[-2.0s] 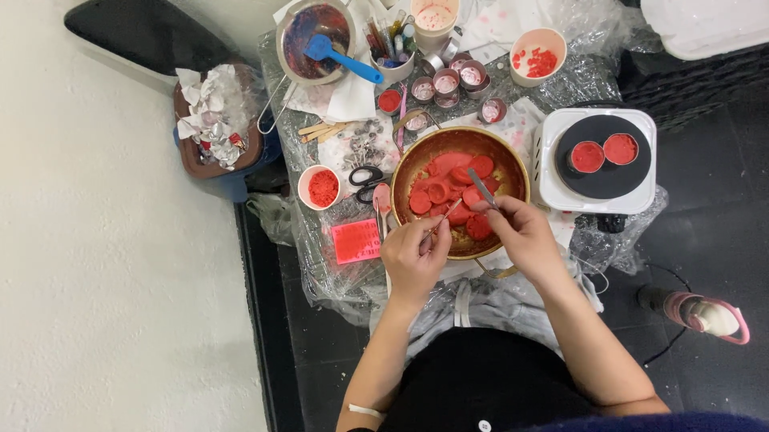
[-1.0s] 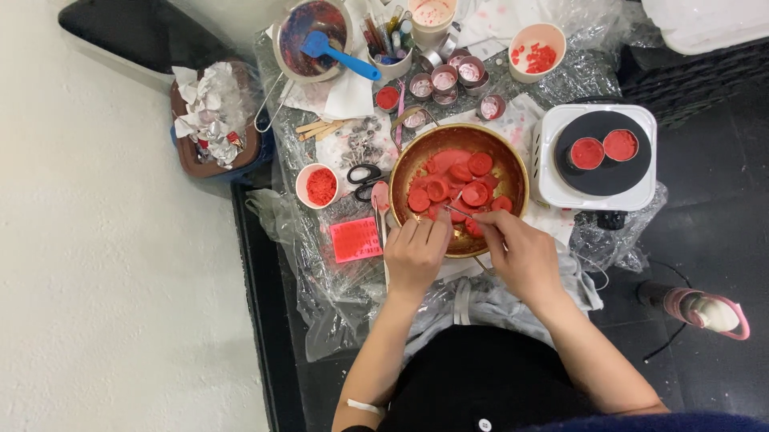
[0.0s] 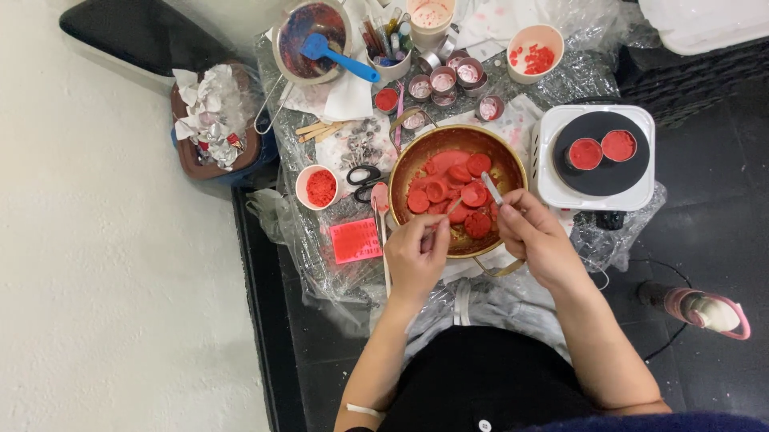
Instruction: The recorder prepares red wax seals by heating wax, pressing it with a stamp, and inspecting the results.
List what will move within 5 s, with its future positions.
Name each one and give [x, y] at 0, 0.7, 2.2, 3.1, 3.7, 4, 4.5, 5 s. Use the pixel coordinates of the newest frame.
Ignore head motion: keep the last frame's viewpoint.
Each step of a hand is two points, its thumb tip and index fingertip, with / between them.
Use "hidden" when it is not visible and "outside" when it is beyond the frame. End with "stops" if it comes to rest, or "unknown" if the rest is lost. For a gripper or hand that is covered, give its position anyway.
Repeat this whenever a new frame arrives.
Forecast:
metal tweezers: [494, 192] [471, 208] [468, 207] [487, 192] [469, 202] [470, 203] [482, 206] [494, 190]
pink-handled needle tool: [445, 216] [443, 217] [441, 205] [442, 202] [444, 219] [425, 197] [439, 220] [375, 214]
left hand: [443, 219]/[438, 221] [454, 212]/[448, 216] [439, 211]/[437, 199] [436, 213]/[435, 206] [446, 222]/[444, 214] [420, 204]/[417, 199] [442, 220]/[438, 214] [374, 223]/[373, 207]
right hand: [508, 207]/[501, 209] [485, 224]/[493, 237] [480, 221]/[479, 209] [492, 209]/[494, 198] [489, 214]/[485, 198] [489, 215]/[487, 200] [493, 216]/[496, 209] [501, 212]/[508, 186]

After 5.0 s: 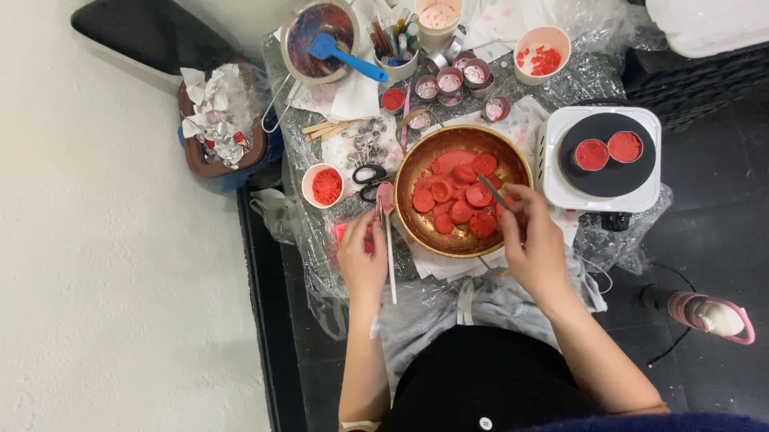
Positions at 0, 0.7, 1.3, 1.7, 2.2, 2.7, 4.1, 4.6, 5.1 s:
metal tweezers: [495, 193] [508, 196] [498, 201] [493, 198] [490, 199] [485, 210] [477, 196] [449, 195] [380, 224]
pink-handled needle tool: [376, 216] [376, 202] [376, 202] [376, 202] [376, 202] [376, 202] [376, 202] [373, 214] [359, 222]
left hand: [376, 224]/[374, 209] [401, 217]/[397, 197] [448, 200]/[441, 177] [446, 197]/[443, 178] [445, 195]/[441, 187] [456, 225]/[456, 213] [460, 234]/[452, 203] [384, 218]/[375, 207] [367, 219]/[362, 221]
right hand: [501, 214]/[508, 189] [523, 220]/[525, 207] [517, 222]/[519, 207] [514, 220]/[515, 204] [512, 219]/[514, 204] [503, 226]/[509, 212] [495, 230]/[496, 219] [472, 237]/[469, 218] [390, 250]/[384, 232]

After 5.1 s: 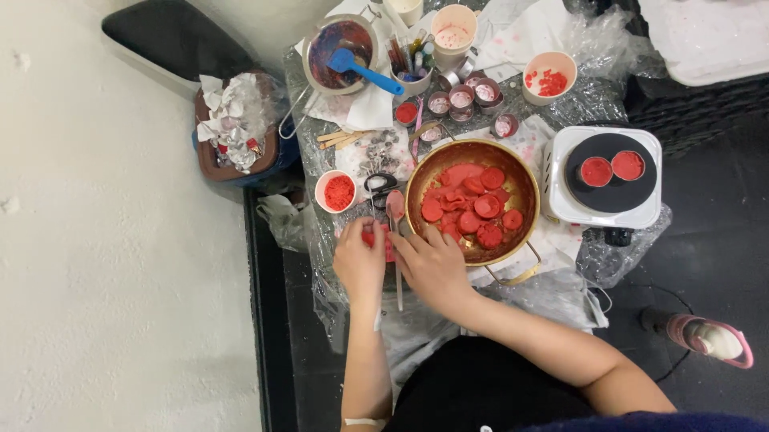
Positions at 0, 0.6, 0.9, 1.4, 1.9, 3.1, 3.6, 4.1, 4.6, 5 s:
pink-handled needle tool: [371, 223] [475, 236] [615, 248] [657, 205] [690, 212] [697, 201] [698, 201] [701, 200] [703, 201] [658, 203]
left hand: [378, 222]/[372, 224] [473, 247]/[467, 238] [456, 216]/[444, 191] [444, 202]/[425, 176] [420, 196]/[413, 174] [407, 194]/[406, 185] stops
right hand: [399, 252]/[394, 234] [482, 248]/[477, 228] [585, 227]/[573, 222] [652, 196]/[651, 195] [683, 204]/[674, 203] [694, 192]/[678, 196] [694, 193]/[681, 194] [696, 192]/[681, 199] [697, 191]/[683, 197] [652, 198]/[644, 194]

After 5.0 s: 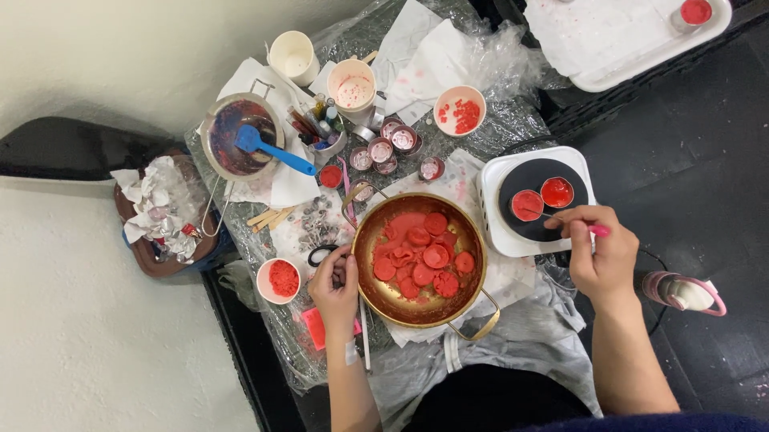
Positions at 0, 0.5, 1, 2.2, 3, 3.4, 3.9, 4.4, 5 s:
metal tweezers: hidden hidden hidden hidden [335, 292] hidden hidden hidden [389, 298]
pink-handled needle tool: [583, 226] [581, 222] [612, 223] [602, 238] [442, 283] [443, 274] [429, 275] [413, 281] [422, 282]
left hand: [351, 258]/[348, 247] [351, 258]/[348, 248] [351, 258]/[347, 248] [346, 259]/[345, 249] [399, 293]/[396, 282] [412, 293]/[407, 289] [357, 300]/[356, 278] [343, 282]/[337, 281] [407, 297]/[386, 275]
right hand: [577, 217]/[569, 214] [572, 211]/[566, 212] [601, 213]/[590, 211] [585, 227]/[580, 224] [440, 283]/[439, 274] [441, 275]/[444, 267] [432, 275]/[421, 261] [412, 289]/[400, 279] [407, 298]/[403, 278]

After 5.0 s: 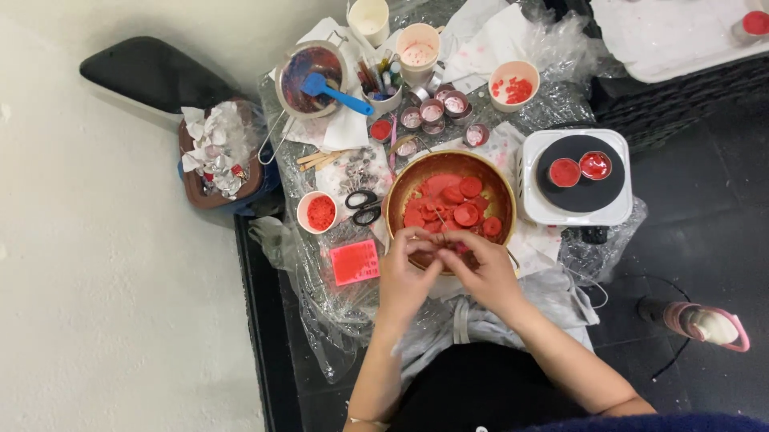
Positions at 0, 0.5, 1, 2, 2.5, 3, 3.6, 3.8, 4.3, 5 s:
metal tweezers: [430, 244] [454, 262] [556, 227] [614, 177] [615, 178] [618, 179] [470, 230] [458, 225] [453, 214] [460, 211]
pink-handled needle tool: [458, 244] [458, 245] [384, 221] [391, 227] [390, 226] [389, 227] [387, 229] [385, 235] stops
small metal tealight tin of red wax: [595, 166] [595, 166] [595, 166] [595, 166] [590, 165] [594, 166] [448, 222] [429, 218] [430, 207] [440, 203]
left hand: [441, 256]/[425, 233] [442, 237]/[459, 235] [404, 226]/[404, 229] [409, 227]/[408, 228] [411, 227]/[409, 229] [410, 229]/[409, 230] [398, 230]/[400, 235] stops
right hand: [442, 256]/[440, 237] [463, 255]/[458, 255] [546, 239]/[553, 225] [615, 185]/[618, 175] [617, 183]/[620, 177] [621, 184]/[626, 180] [473, 236]/[474, 228] [460, 230]/[462, 223] [462, 217]/[458, 221] [471, 214]/[462, 223]

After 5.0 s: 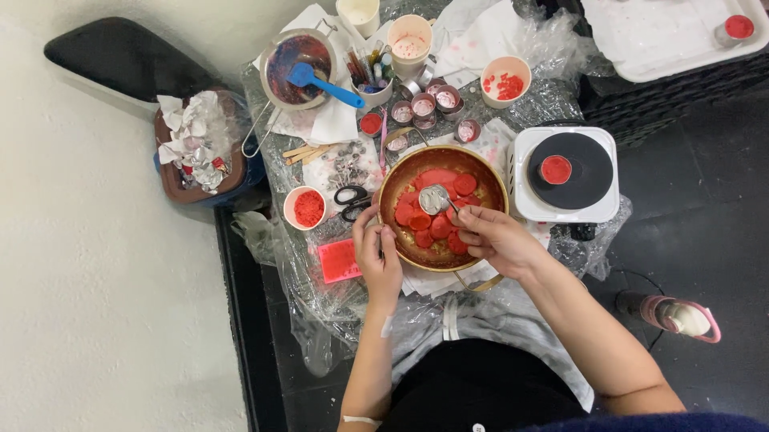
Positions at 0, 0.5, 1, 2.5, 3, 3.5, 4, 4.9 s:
metal tweezers: [454, 208] [457, 212] [461, 203] hidden hidden [458, 137] [486, 228] [591, 180]
small metal tealight tin of red wax: [434, 199] [437, 201] [435, 190] [430, 91] [433, 91] [421, 113] stops
right hand: [464, 211]/[454, 220] [467, 216]/[458, 223] [462, 208]/[465, 204] [435, 113]/[438, 101] [438, 115]/[441, 95] [455, 144]/[462, 136] [474, 234]/[473, 219] [577, 175]/[582, 171]

